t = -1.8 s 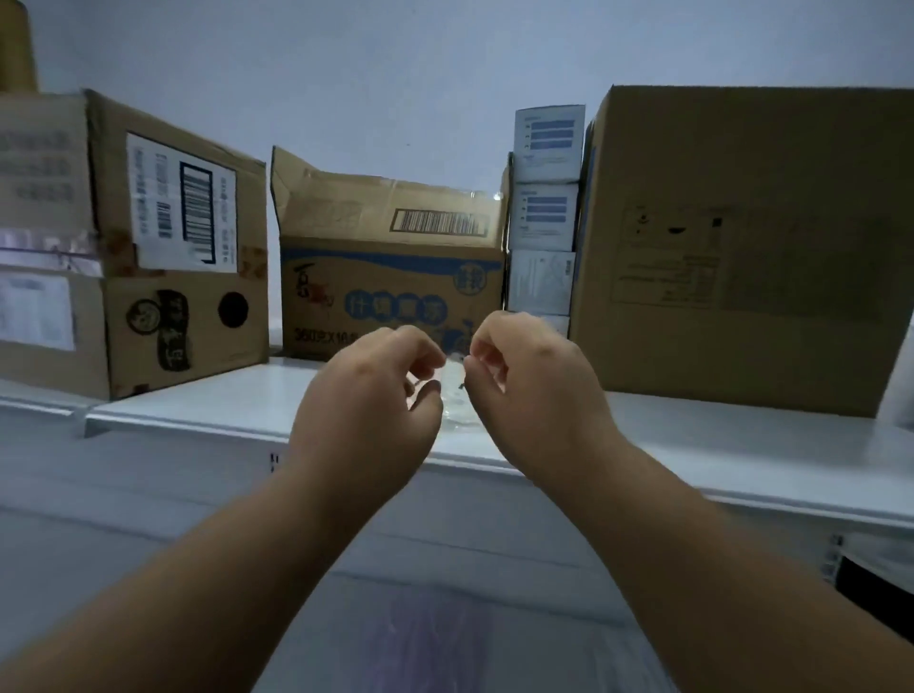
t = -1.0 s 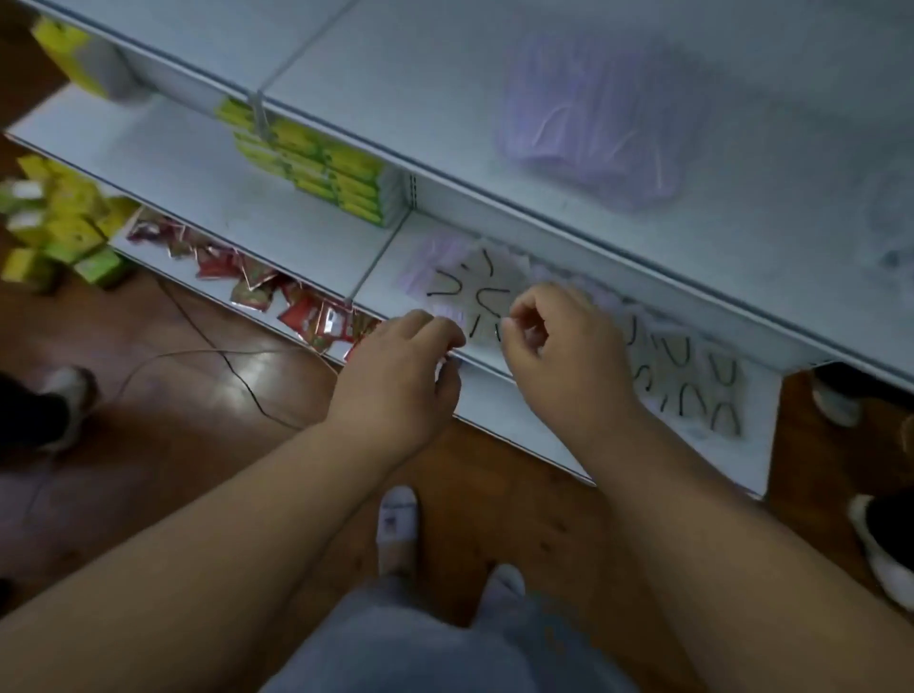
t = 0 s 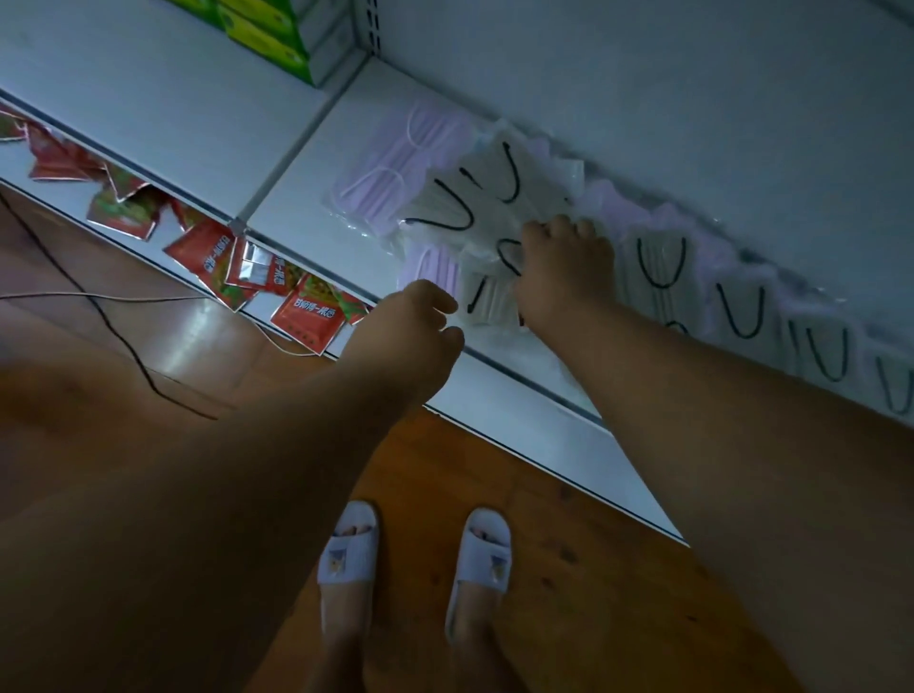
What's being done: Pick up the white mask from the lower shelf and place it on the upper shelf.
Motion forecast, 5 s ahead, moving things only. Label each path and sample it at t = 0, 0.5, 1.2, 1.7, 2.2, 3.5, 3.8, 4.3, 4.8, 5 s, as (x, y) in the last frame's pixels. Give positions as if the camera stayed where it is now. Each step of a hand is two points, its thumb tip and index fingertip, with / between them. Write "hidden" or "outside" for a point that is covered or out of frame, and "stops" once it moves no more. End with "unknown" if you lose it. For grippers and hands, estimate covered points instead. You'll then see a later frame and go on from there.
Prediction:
bunch of white masks with black loops: (478, 229) (394, 284) (413, 289) (433, 305) (412, 290) (407, 308) (430, 304) (477, 333) (475, 328) (488, 325)
left hand: (460, 323)/(454, 297) (417, 284)/(407, 299) (426, 289)/(408, 302) (428, 314)/(423, 311) (450, 274)/(434, 310) (411, 331)/(413, 326) (439, 289)/(441, 323) (492, 344)/(489, 350) (507, 351)/(506, 347) (558, 306)/(536, 347)
right hand: (528, 273)/(537, 230) (510, 270)/(519, 250) (516, 272)/(514, 254) (517, 310)/(534, 284) (449, 333)/(431, 332) (473, 319)/(511, 278) (487, 323)/(483, 311) (595, 358)/(614, 319) (619, 357)/(622, 345) (587, 369)/(590, 362)

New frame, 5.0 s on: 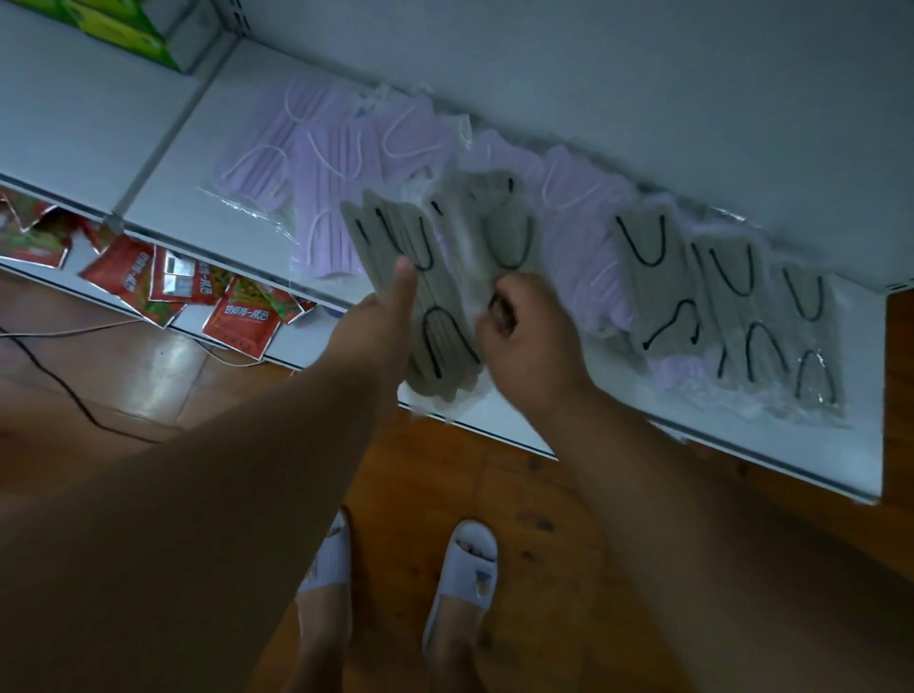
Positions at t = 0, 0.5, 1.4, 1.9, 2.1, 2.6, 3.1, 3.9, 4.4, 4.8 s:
bunch of white masks with black loops: (417, 300) (413, 299) (378, 294) (379, 306) (373, 302) (408, 330) (414, 378) hidden hidden hidden
left hand: (423, 240)/(430, 296) (428, 303)/(433, 321) (396, 286)/(393, 308) (376, 303)/(366, 297) (373, 304)/(358, 296) (361, 287)/(371, 318) (298, 346)/(308, 364) unknown
right hand: (482, 310)/(488, 304) (458, 291)/(438, 277) (418, 306)/(416, 314) (486, 300)/(494, 269) (480, 283)/(480, 279) (441, 333)/(435, 324) (482, 413)/(480, 373) unknown

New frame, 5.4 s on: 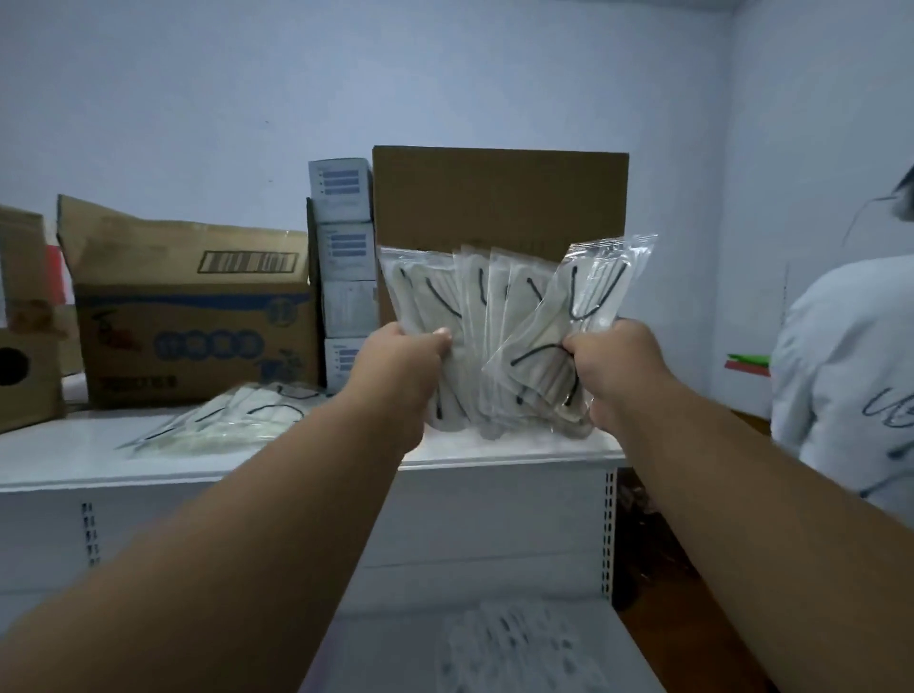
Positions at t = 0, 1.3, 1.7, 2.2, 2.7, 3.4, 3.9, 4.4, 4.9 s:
bunch of white masks with black loops: (510, 339) (477, 422) (477, 422) hidden hidden hidden hidden hidden hidden
left hand: (445, 330)/(440, 339) (444, 431)/(452, 410) outside outside outside outside outside outside outside
right hand: (560, 345)/(564, 340) (487, 382)/(487, 370) outside outside outside outside outside outside outside

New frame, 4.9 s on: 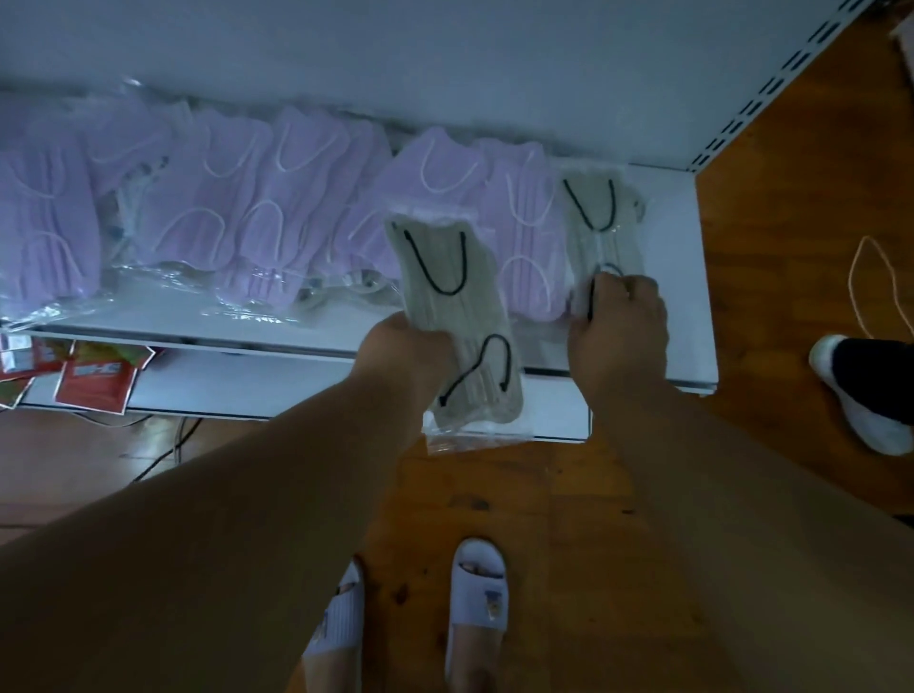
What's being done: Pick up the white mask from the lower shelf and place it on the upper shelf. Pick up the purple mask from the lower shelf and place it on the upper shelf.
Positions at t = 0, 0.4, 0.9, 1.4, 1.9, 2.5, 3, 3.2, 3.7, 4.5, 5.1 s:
bunch of white masks with black loops: (457, 321) (477, 324) (506, 366) (688, 658) hidden hidden hidden hidden hidden hidden hidden
left hand: (445, 336)/(445, 333) (452, 313)/(450, 323) (494, 338)/(483, 355) (488, 529)/(485, 482) unknown
right hand: (585, 316)/(600, 282) (512, 341)/(501, 316) (513, 364)/(511, 357) (689, 550)/(707, 497) unknown

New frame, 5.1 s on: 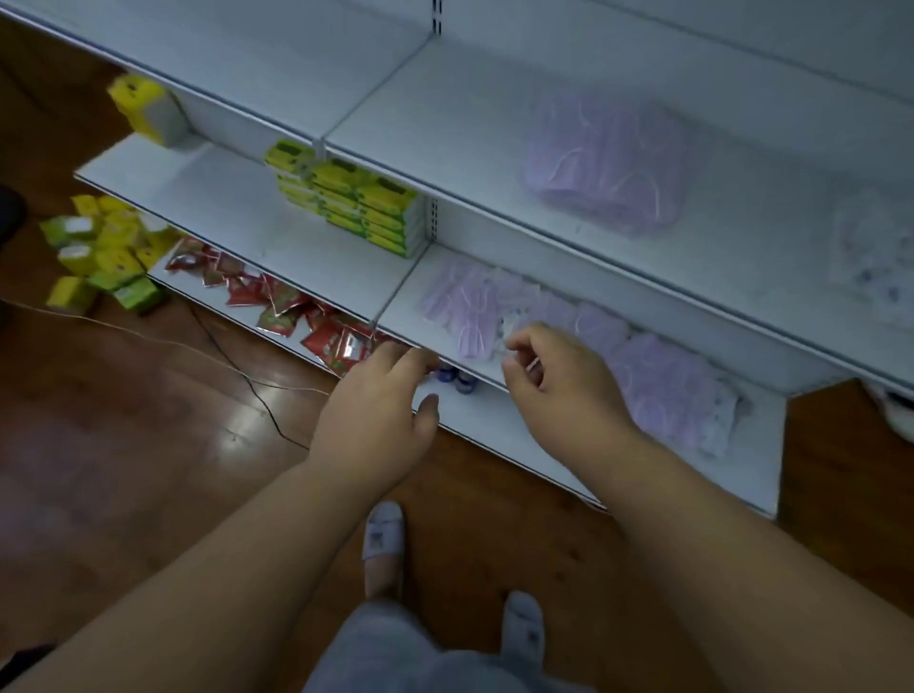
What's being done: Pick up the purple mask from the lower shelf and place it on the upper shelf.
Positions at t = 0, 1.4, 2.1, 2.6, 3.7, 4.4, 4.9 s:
bunch of purple masks: (468, 304) (454, 316) (401, 336) (386, 342) (406, 345) (427, 340) (458, 348)
left hand: (427, 403)/(428, 372) (430, 332)/(438, 351) (400, 353)/(389, 339) (381, 356)/(378, 351) (394, 366)/(395, 350) (410, 341)/(410, 344) (437, 337)/(436, 342)
right hand: (507, 354)/(504, 344) (456, 352)/(460, 335) (426, 340)/(429, 321) (437, 332)/(438, 334) (457, 342)/(456, 342) (436, 341)/(440, 343) (474, 357)/(475, 349)

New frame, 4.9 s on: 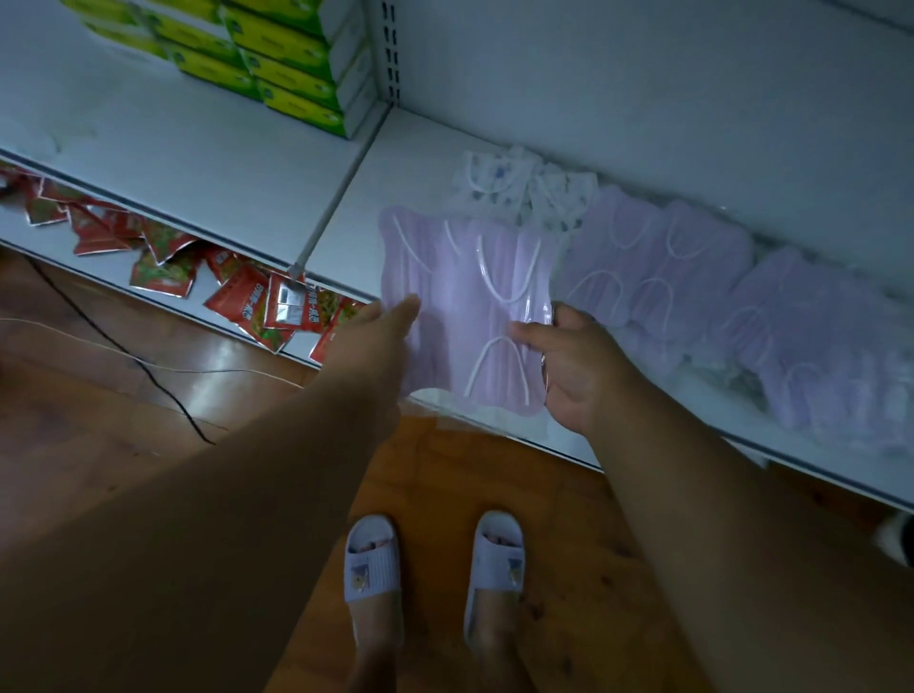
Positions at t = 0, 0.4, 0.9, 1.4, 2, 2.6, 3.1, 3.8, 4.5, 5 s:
bunch of purple masks: (468, 312) (527, 335) (517, 337) (555, 317) (574, 328) (571, 313) (563, 330) (561, 335) (615, 371) (675, 442)
left hand: (425, 294)/(424, 305) (522, 350)/(517, 348) (507, 345)/(502, 338) (566, 298)/(555, 322) (555, 336)/(551, 331) (576, 290)/(550, 319) (554, 339)/(536, 330) (547, 345)/(535, 330) (601, 368)/(592, 376) (610, 431)/(617, 421)
right hand: (503, 326)/(501, 309) (576, 333)/(584, 314) (593, 332)/(586, 334) (585, 370)/(563, 373) (664, 328)/(663, 329) (597, 368)/(581, 360) (655, 336)/(655, 320) (640, 359)/(632, 351) (626, 384)/(618, 371) (706, 474)/(707, 452)

